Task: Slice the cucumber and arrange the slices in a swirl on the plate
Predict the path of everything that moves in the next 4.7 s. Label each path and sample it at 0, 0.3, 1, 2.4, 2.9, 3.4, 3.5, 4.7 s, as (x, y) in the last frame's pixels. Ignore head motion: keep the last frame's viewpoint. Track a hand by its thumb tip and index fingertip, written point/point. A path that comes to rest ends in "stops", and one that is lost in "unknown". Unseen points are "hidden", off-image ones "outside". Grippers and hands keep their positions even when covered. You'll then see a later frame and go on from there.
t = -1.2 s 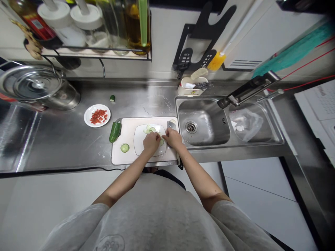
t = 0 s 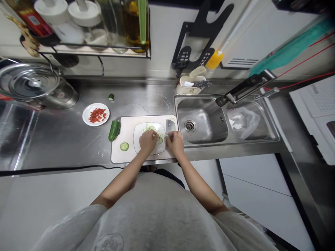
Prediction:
thin cucumber slice: (124, 146) (124, 146) (124, 146) (124, 146) (123, 146) (122, 146) (124, 146) (147, 144)
left hand: (156, 135)/(155, 136) (136, 138)/(136, 138) (122, 147)/(122, 146) (122, 145)/(123, 142) (120, 145)/(122, 143) (121, 145)/(122, 143) (124, 144)/(124, 143) (146, 145)/(145, 137)
right hand: (168, 137)/(169, 135) (172, 135)/(172, 134) (167, 140)/(168, 141) (169, 141)/(168, 142) (159, 141)/(159, 143) (150, 142)/(150, 143) (145, 142)/(144, 141) (151, 146)/(150, 148)

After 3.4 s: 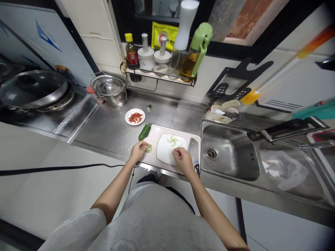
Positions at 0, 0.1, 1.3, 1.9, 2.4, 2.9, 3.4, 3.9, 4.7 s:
thin cucumber slice: (149, 147) (152, 147) (171, 152) (170, 155) (170, 156) (170, 156) stops
thin cucumber slice: hidden hidden (148, 148) (148, 148) (148, 148) (148, 148) (148, 148) (149, 148) (158, 148)
left hand: (147, 146)/(148, 145) (150, 146)/(150, 145) (170, 153)/(169, 147) (166, 154)/(170, 150) (167, 155)/(169, 153) (167, 154)/(168, 153) (159, 151)/(159, 150) (147, 147)/(145, 145) (158, 153)/(160, 148)
right hand: (175, 151)/(173, 152) (170, 150)/(168, 149) (173, 155)/(172, 158) (172, 158)/(171, 160) (171, 161)/(170, 160) (171, 161)/(170, 160) (178, 160)/(176, 156) (179, 158)/(177, 156) (161, 153)/(158, 149)

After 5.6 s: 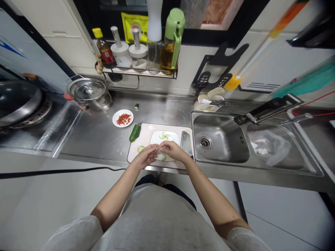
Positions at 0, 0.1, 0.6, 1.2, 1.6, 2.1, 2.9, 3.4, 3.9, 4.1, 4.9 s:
thin cucumber slice: (158, 148) (159, 148) (163, 151) (163, 150) (163, 149) (163, 151) (164, 152) (161, 153) stops
left hand: (157, 145)/(158, 146) (159, 148)/(158, 144) (160, 154)/(160, 153) (159, 152)/(160, 153) (159, 151)/(159, 152) (159, 151)/(159, 151) (161, 152)/(160, 151) (162, 152)/(160, 151) (152, 148)/(151, 147) (142, 148)/(141, 147) (138, 149)/(140, 147)
right hand: (159, 148)/(159, 149) (160, 149)/(160, 150) (165, 154)/(165, 155) (166, 152)/(166, 152) (165, 153)/(166, 151) (166, 152)/(168, 151) (167, 150)/(169, 150) (171, 153)/(172, 153) (187, 151)/(187, 154) (192, 154)/(192, 157) (183, 154)/(183, 155)

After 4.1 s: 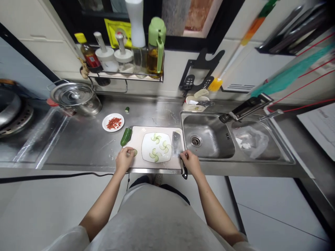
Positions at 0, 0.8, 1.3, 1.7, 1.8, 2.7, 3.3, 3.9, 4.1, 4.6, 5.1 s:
thin cucumber slice: (134, 152) (133, 151) (144, 148) (146, 145) (146, 147) (146, 142) (146, 141) (145, 141) (145, 141) (146, 141) (146, 145)
left hand: (133, 151)/(132, 149) (130, 152)/(131, 150) (142, 149)/(142, 147) (144, 144)/(143, 144) (145, 143)/(145, 143) (145, 143)/(146, 137) (145, 142)/(146, 138) (145, 142)/(146, 139) (145, 142)/(146, 139) (145, 142)/(146, 139) (132, 151)/(130, 149)
right hand: (182, 153)/(182, 156) (174, 153)/(174, 155) (148, 149)/(146, 145) (150, 146)/(150, 148) (150, 146)/(149, 148) (149, 144)/(149, 146) (148, 147)/(148, 146) (148, 148)/(148, 146) (148, 147)/(148, 145) (148, 149)/(149, 148) (155, 147)/(154, 145)

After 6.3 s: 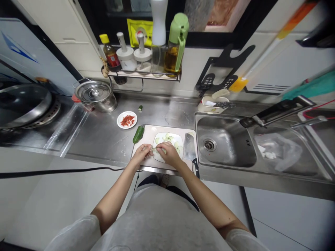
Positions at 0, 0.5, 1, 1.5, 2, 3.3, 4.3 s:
thin cucumber slice: (154, 149) (158, 147) (157, 146) (156, 141) stops
left hand: (153, 146)/(151, 146) (158, 149)/(155, 140) stops
right hand: (158, 148)/(156, 149) (161, 150)/(160, 152) (162, 149)/(159, 151) (160, 141)/(160, 144) (161, 141)/(160, 143) (160, 143)/(158, 141) (164, 143)/(164, 139)

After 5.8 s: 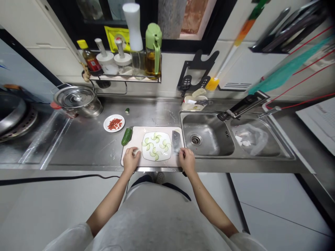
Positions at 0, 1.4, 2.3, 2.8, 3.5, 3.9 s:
left hand: (139, 152)/(137, 149) (149, 153)/(149, 148) (149, 153)/(149, 148) (150, 153)/(150, 148) (140, 150)/(139, 148) (145, 150)/(144, 147)
right hand: (181, 151)/(179, 150) (149, 141)/(149, 142) (150, 143)/(147, 142) (151, 142)/(151, 141) (178, 138)/(178, 135) (181, 147)/(179, 145)

